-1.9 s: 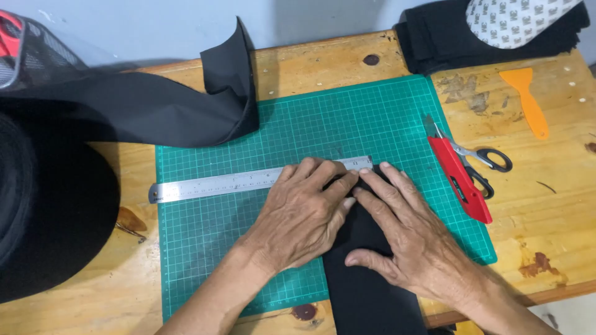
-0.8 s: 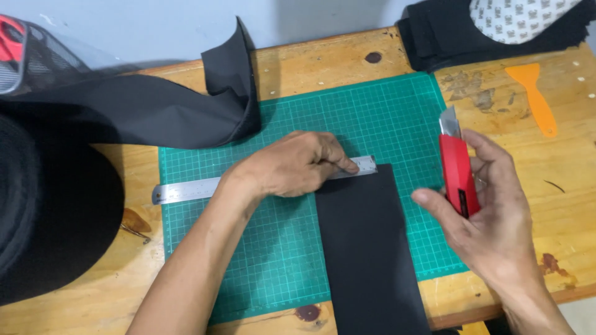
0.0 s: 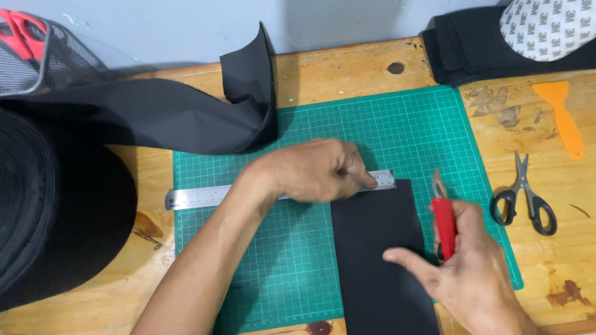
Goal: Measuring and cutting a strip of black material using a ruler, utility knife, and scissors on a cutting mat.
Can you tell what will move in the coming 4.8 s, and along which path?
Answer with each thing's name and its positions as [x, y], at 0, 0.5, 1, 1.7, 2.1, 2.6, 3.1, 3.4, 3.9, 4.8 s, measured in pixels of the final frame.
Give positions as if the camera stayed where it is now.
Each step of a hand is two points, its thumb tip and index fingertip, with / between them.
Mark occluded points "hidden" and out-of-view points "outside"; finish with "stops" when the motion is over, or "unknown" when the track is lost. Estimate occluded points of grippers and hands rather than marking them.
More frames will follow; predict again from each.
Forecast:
red utility knife: [444, 221] [434, 214] [433, 214] [430, 214] [430, 215] [456, 215] [433, 216] [422, 219] [415, 220] [453, 202]
left hand: [357, 188]/[374, 191] [376, 132]/[376, 188] [367, 113]/[373, 192] [369, 99]/[368, 197] [371, 102]/[371, 195] [371, 194]/[367, 196] [368, 185]/[372, 190] [369, 186]/[374, 190] [363, 179]/[390, 185] [371, 187]/[389, 185]
right hand: [390, 253]/[443, 218] [385, 256]/[435, 193] [386, 253]/[436, 188] [387, 254]/[432, 187] [387, 255]/[429, 187] [444, 222]/[458, 170] [436, 236]/[434, 182] [434, 241]/[423, 192] [423, 253]/[415, 190] [411, 230]/[467, 176]

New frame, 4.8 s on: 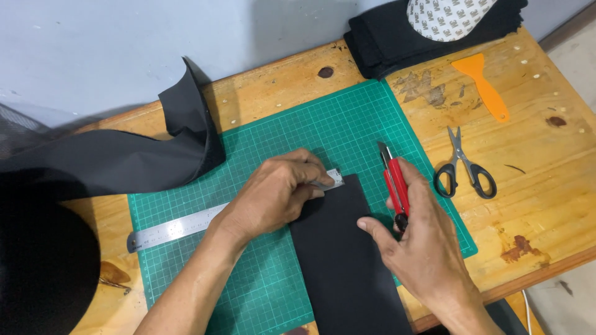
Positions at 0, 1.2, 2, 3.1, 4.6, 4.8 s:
red utility knife: [396, 186] [416, 157] stops
rectangular black fabric piece: [347, 264] [347, 264] [347, 264] [347, 264] [344, 251] [346, 252]
left hand: [317, 189]/[333, 183] [318, 189]/[320, 194] [313, 182]/[313, 183] [269, 196]/[286, 185] [244, 194]/[261, 190] [237, 195]/[258, 192]
right hand: [359, 221]/[401, 160] [363, 213]/[360, 191] [358, 202]/[349, 182] [352, 192]/[345, 165] [314, 271]/[314, 207] [314, 269]/[313, 207]

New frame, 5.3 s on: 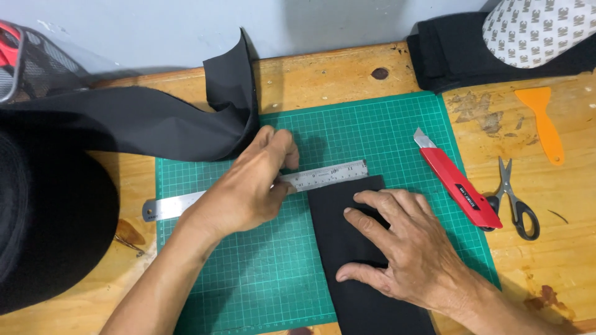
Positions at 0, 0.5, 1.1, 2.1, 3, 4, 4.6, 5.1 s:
left hand: [282, 187]/[288, 171] [299, 182]/[309, 162] [288, 190]/[291, 176] [301, 188]/[299, 185] [295, 205]/[298, 180] [289, 203]/[294, 181] stops
right hand: [333, 277]/[347, 214] [334, 276]/[346, 214] [334, 275]/[345, 212] [362, 228]/[373, 188] [364, 228]/[362, 184] [363, 227]/[362, 176] stops

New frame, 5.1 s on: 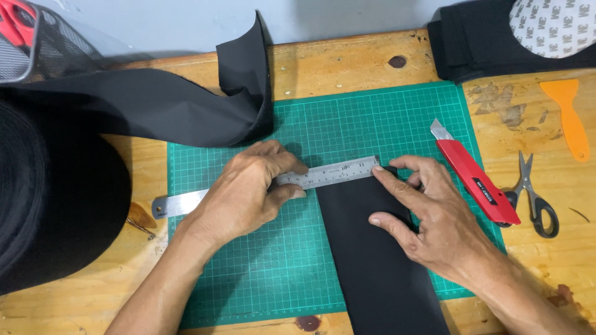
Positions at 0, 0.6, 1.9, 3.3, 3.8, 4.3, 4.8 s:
right hand: [375, 220]/[375, 168] [374, 218]/[389, 159] [376, 219]/[386, 163] [374, 218]/[387, 166] [375, 219]/[381, 174] stops

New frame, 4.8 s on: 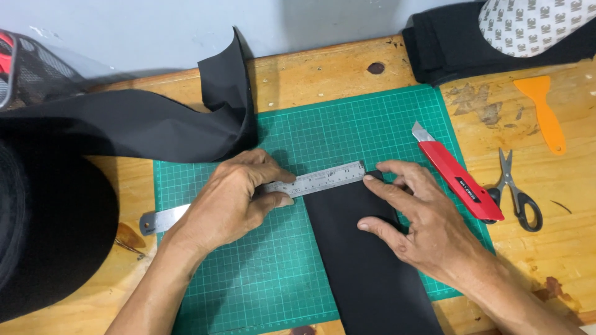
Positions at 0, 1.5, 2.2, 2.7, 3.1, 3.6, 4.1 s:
red utility knife: [458, 175] [458, 175] [444, 171] [418, 211] [399, 208] [390, 207] [393, 206]
left hand: [286, 200]/[295, 179] [327, 194]/[351, 184] [342, 189]/[366, 184] [343, 189]/[367, 182] [342, 189]/[366, 179] stops
right hand: [363, 226]/[365, 182] [362, 225]/[363, 180] [436, 181]/[449, 140] [414, 220]/[409, 183] [401, 215]/[388, 170] [389, 225]/[379, 178] [382, 225]/[377, 172]

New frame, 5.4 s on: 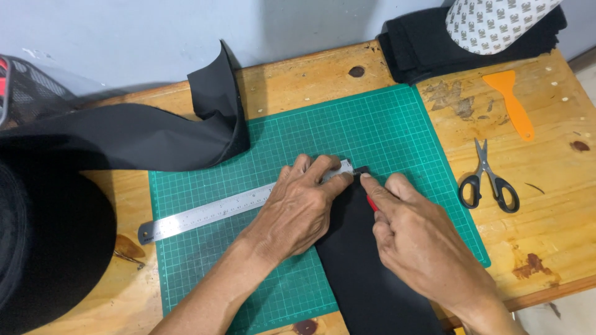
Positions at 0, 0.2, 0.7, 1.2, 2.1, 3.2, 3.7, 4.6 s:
steel ruler: [247, 201] [246, 200] [247, 201] [248, 201] [250, 202] [226, 197] stops
red utility knife: [374, 205] [376, 204] [381, 202] [375, 198] [377, 207] [446, 152] stops
rectangular black fabric piece: [371, 261] [371, 261] [371, 261] [371, 261] [371, 261] [369, 265] [361, 260] [311, 164]
left hand: [332, 186]/[352, 177] [332, 187]/[352, 177] [334, 185]/[352, 178] [334, 186]/[352, 178] [333, 186]/[351, 178] [350, 179]/[353, 178] [340, 175]/[340, 180] [266, 118]/[252, 115]
right hand: [381, 220]/[363, 174] [383, 218]/[366, 172] [380, 207]/[367, 165] [378, 213]/[358, 173] [376, 220]/[367, 172] [370, 171]/[365, 163] [359, 174]/[354, 168] [365, 219]/[355, 182]

